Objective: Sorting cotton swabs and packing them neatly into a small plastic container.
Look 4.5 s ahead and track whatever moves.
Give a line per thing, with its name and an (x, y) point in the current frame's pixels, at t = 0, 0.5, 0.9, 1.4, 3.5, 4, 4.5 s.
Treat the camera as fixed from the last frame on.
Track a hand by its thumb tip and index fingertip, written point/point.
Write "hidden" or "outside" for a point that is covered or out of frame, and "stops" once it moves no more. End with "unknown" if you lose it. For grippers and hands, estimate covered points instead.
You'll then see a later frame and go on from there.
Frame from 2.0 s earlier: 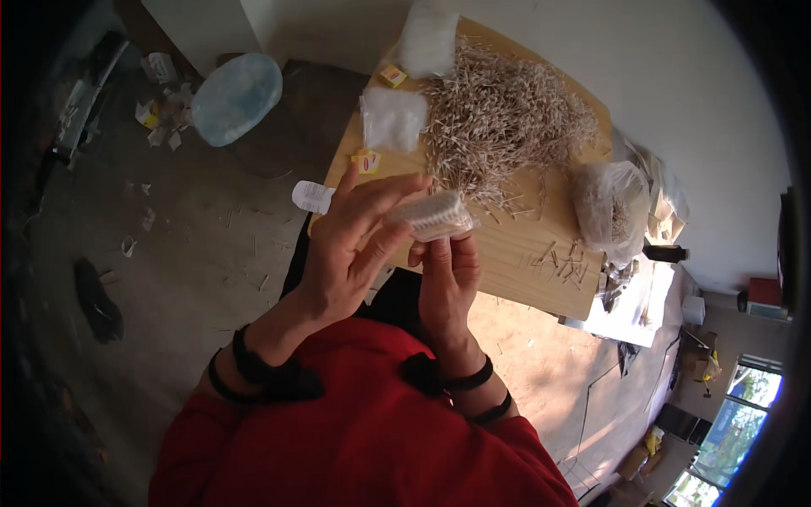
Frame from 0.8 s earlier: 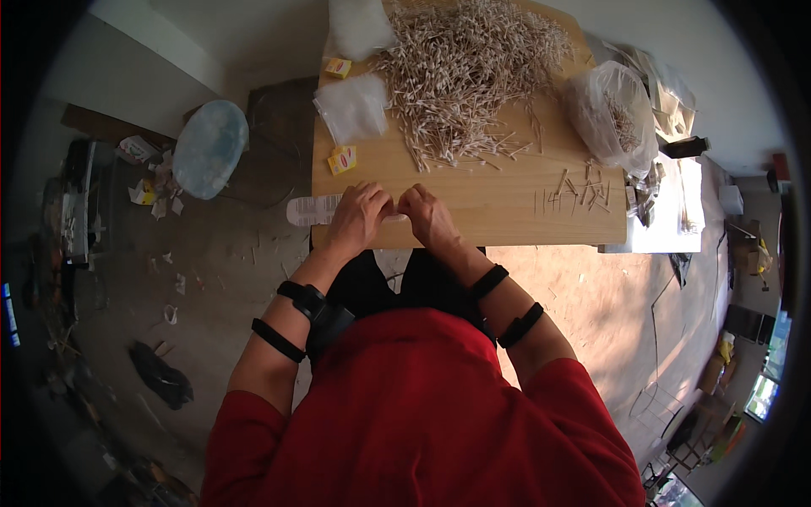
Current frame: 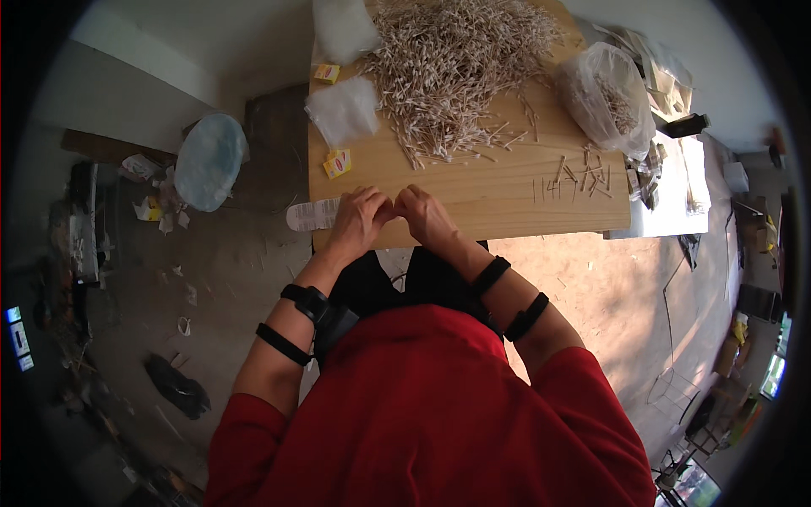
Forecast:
filled clear packet of cotton swabs: (393, 213) (371, 204) (354, 243) (372, 236) hidden hidden hidden
small clear plastic bag: (343, 110) (343, 110) (343, 110) (343, 110) (343, 110) (346, 111) (330, 152)
left hand: (393, 215)/(384, 210) (331, 206)/(339, 196) (313, 236)/(327, 214) (321, 229)/(336, 214) (316, 158)/(304, 165) (316, 133)/(311, 136) (299, 147)/(311, 150)
right hand: (400, 210)/(400, 208) (396, 221)/(397, 183) (364, 285)/(362, 229) (382, 271)/(395, 220) (589, 195)/(590, 187) (539, 246)/(534, 240) (420, 169)/(407, 161)

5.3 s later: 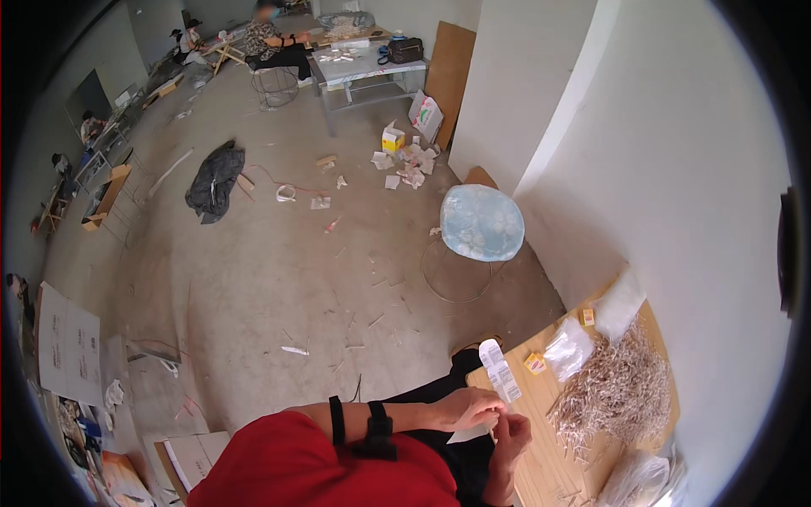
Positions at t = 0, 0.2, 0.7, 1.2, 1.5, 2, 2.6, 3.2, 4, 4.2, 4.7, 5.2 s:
small clear plastic bag: (471, 431) (472, 430) (468, 433) (469, 426) (469, 431) (485, 361) (485, 342) (491, 332) (485, 355) (490, 354) stops
left hand: (493, 416)/(500, 410) (493, 421)/(498, 415) (489, 421)/(491, 411) (491, 402)/(489, 396) (487, 409)/(491, 398) (471, 359)/(470, 353) (478, 340)/(477, 336) (478, 362)/(482, 353) (481, 368)/(472, 373) (482, 376)/(475, 373) (428, 382)/(426, 374) (438, 388)/(437, 375)
right hand: (504, 414)/(503, 417) (498, 421)/(497, 424) (495, 406)/(490, 417) (507, 396)/(510, 401) (498, 401)/(501, 406) (480, 378)/(496, 368) (478, 401)/(492, 388) (504, 336)/(517, 325) (496, 358)/(498, 358) (500, 368)/(506, 356) (493, 504)/(489, 491) (481, 389)/(498, 354)

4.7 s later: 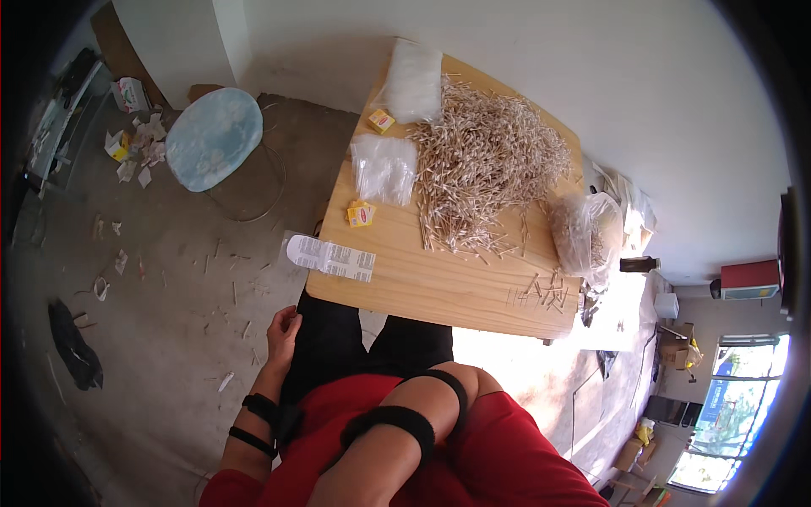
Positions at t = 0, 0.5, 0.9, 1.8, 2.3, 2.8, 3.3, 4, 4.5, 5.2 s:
small bunch of cotton swabs: hidden hidden hidden hidden hidden hidden (424, 240) (419, 267) (412, 277) (411, 278)
left hand: (300, 315)/(294, 307) (309, 315)/(299, 301) (287, 314)/(285, 306) (295, 311)/(292, 309) (282, 307)/(283, 303) (278, 303)/(278, 296) (357, 287)/(357, 280) (409, 277)/(411, 269) (398, 291)/(401, 283) (392, 291)/(402, 280)
right hand: outside (259, 375)/(221, 341) outside (303, 185)/(211, 179) (142, 441)/(85, 245) (291, 202)/(230, 134) (416, 247)/(419, 250) (433, 284)/(436, 280) (424, 288)/(428, 287) (421, 291)/(425, 288)

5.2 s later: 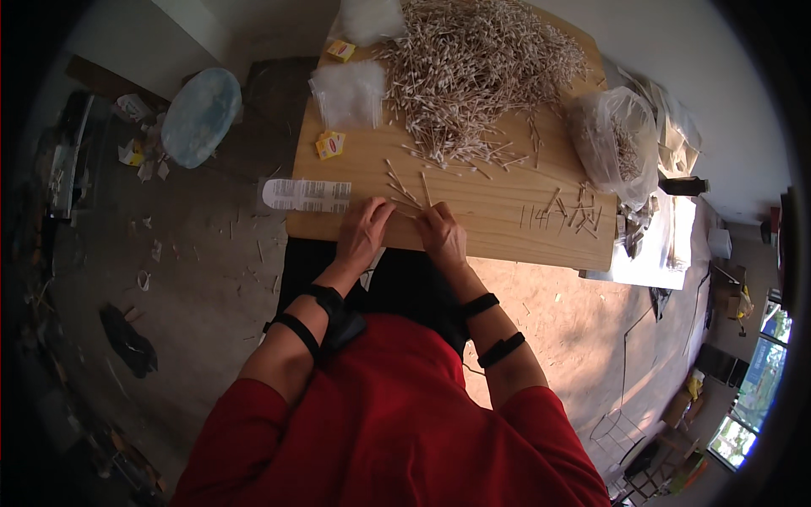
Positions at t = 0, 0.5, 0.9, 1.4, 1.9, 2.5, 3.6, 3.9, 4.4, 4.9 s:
left hand: (383, 222)/(392, 208) (383, 228)/(395, 209) (394, 229)/(401, 204) (395, 232)/(403, 206) (395, 232)/(401, 202) (397, 230)/(402, 204) (391, 231)/(402, 203) (390, 231)/(401, 204) (394, 233)/(401, 206) (398, 232)/(406, 202)
right hand: (418, 219)/(423, 215) (420, 212)/(423, 213) (419, 201)/(421, 201) (402, 177)/(408, 181) (412, 211)/(411, 208) (455, 206)/(464, 204) (453, 222)/(460, 222) (450, 231)/(458, 230) (445, 203)/(450, 201) (470, 177)/(470, 175)

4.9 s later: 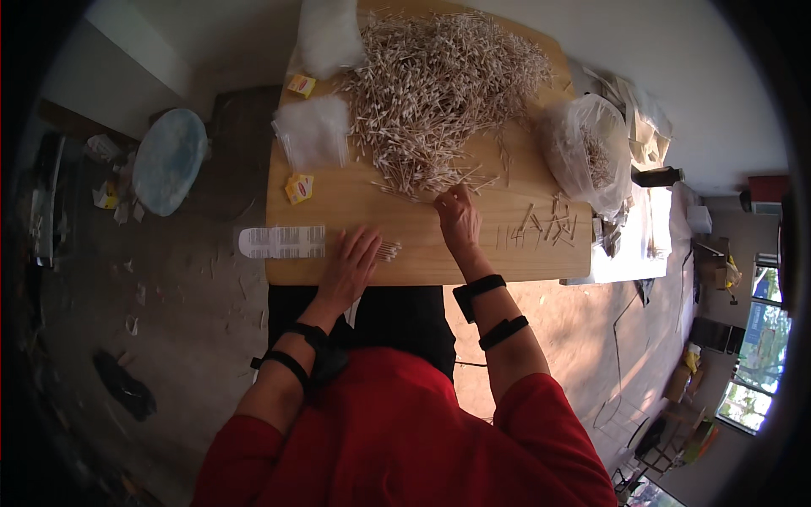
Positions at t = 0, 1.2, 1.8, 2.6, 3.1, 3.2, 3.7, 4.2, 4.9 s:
small bunch of cotton swabs: (387, 251) (378, 246) (381, 244) (376, 247) (383, 248) (384, 249) (382, 246) (383, 246) (373, 242)
right hand: (439, 203)/(439, 201) (389, 222)/(397, 217) (391, 223)/(394, 222) (385, 214)/(389, 215) (386, 190)/(394, 190) (386, 194)/(394, 194) (394, 199)/(400, 196) (411, 176)/(413, 172) (519, 231)/(522, 228)

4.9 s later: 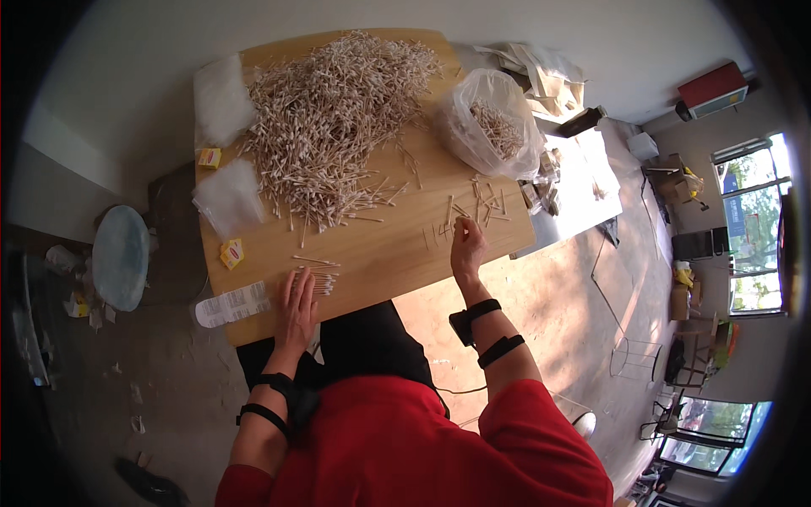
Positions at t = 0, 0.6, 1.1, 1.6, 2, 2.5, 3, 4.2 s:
small bunch of cotton swabs: (318, 279) (320, 280) (319, 275) (314, 277) (312, 277) (269, 293) stops
left hand: (314, 305)/(312, 275) (311, 301)/(299, 261) (306, 272)/(284, 246) (302, 275)/(293, 248) (300, 268)/(289, 243) (254, 289)/(239, 269) (291, 335)/(254, 304) (247, 300)/(238, 302)
right hand: (455, 224)/(457, 221) (341, 271)/(337, 259) (344, 262)/(340, 242) (334, 275)/(325, 254) (326, 261)/(319, 246) (279, 276)/(269, 262) (283, 300)/(272, 270) (285, 299)/(272, 272)

